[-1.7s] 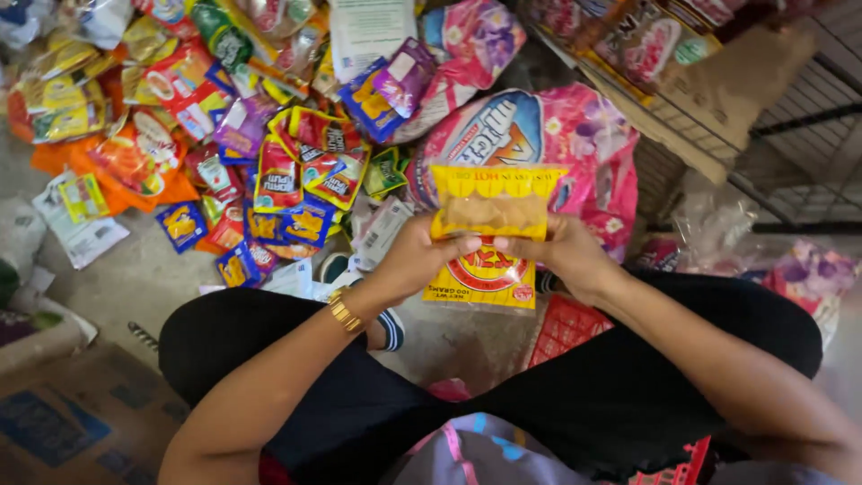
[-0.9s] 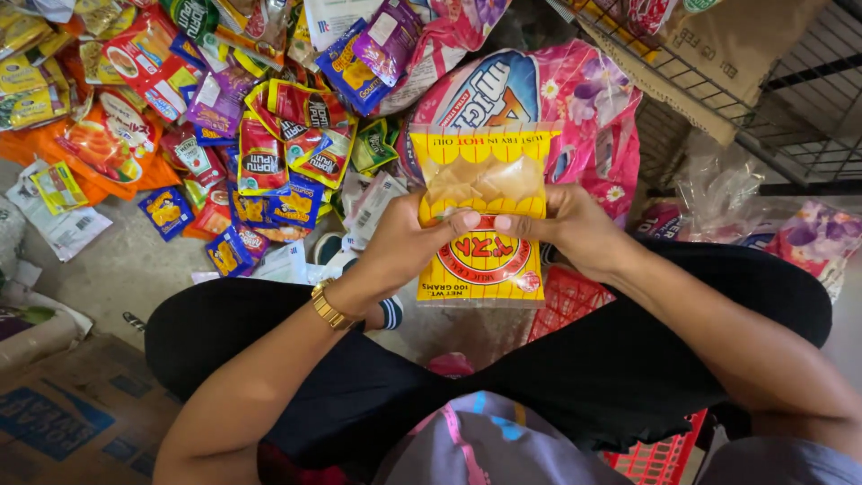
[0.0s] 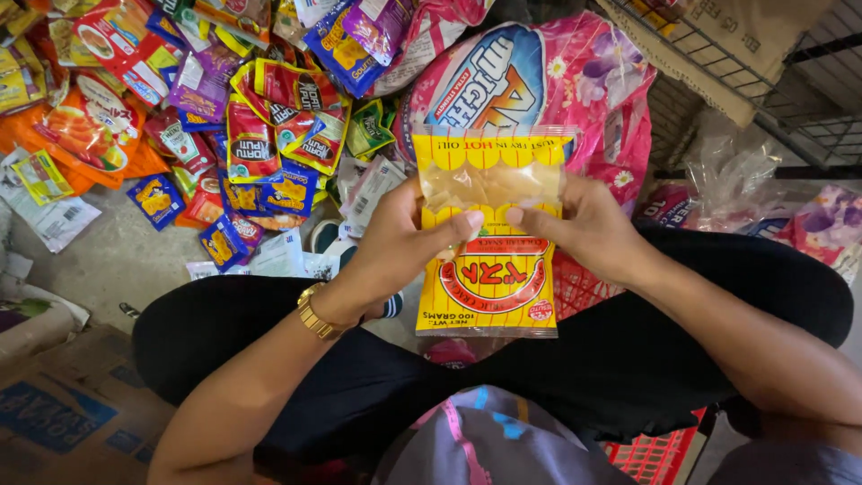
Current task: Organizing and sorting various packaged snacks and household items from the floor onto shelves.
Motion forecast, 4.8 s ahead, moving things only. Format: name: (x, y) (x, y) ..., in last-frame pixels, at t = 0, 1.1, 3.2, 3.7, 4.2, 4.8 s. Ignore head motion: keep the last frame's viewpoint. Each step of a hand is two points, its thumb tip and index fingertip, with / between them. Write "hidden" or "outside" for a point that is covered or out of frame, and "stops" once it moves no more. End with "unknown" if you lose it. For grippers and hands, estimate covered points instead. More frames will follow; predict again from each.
yellow cracker packet: (488, 233) (479, 254) hidden hidden hidden hidden
left hand: (473, 218)/(473, 184) (476, 226)/(478, 208) (762, 27)/outside (775, 19)/(785, 0) (715, 52)/(745, 32) (253, 149)/(245, 129)
right hand: (515, 219)/(499, 196) (510, 217)/(489, 211) unknown

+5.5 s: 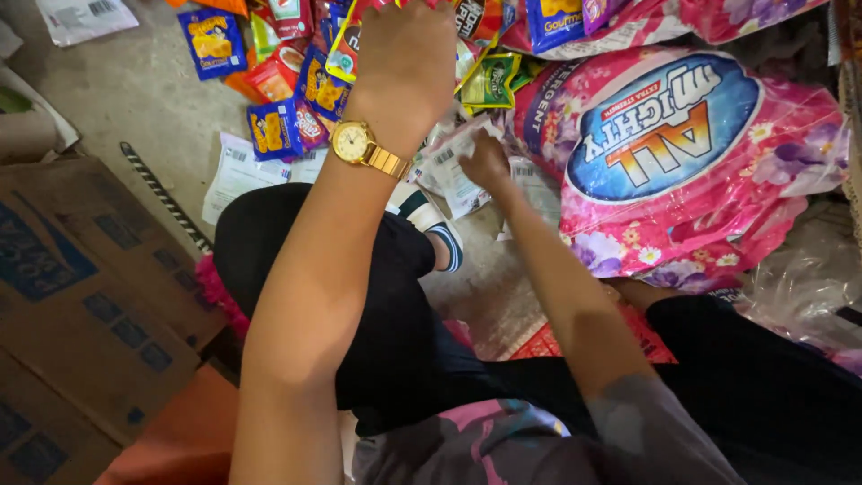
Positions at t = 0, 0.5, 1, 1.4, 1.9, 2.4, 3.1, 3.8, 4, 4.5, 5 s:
white and red black pepper pouch: (455, 166) (453, 160) (540, 100) (669, 169) (665, 245) (632, 266) (592, 270) (585, 256) (592, 244) (492, 179) (492, 179)
left hand: (430, 47)/(436, 21) (434, 47)/(440, 37) (525, 73)/(487, 36) (692, 183)/(685, 140) (671, 302)/(674, 265) (726, 300)/(704, 273) (667, 299)/(655, 276) (647, 292)/(622, 268) (652, 238)/(654, 192) (169, 145)/(166, 138) (277, 233)/(278, 238)
right hand: (457, 156)/(472, 137) (464, 174)/(486, 146) (557, 144)/(552, 109) (714, 249)/(708, 203) (783, 298)/(764, 274) (758, 317)/(738, 291) (717, 325)/(713, 302) (664, 322)/(669, 308) (655, 299)/(668, 291) (639, 268)/(641, 236) (620, 269)/(629, 217)

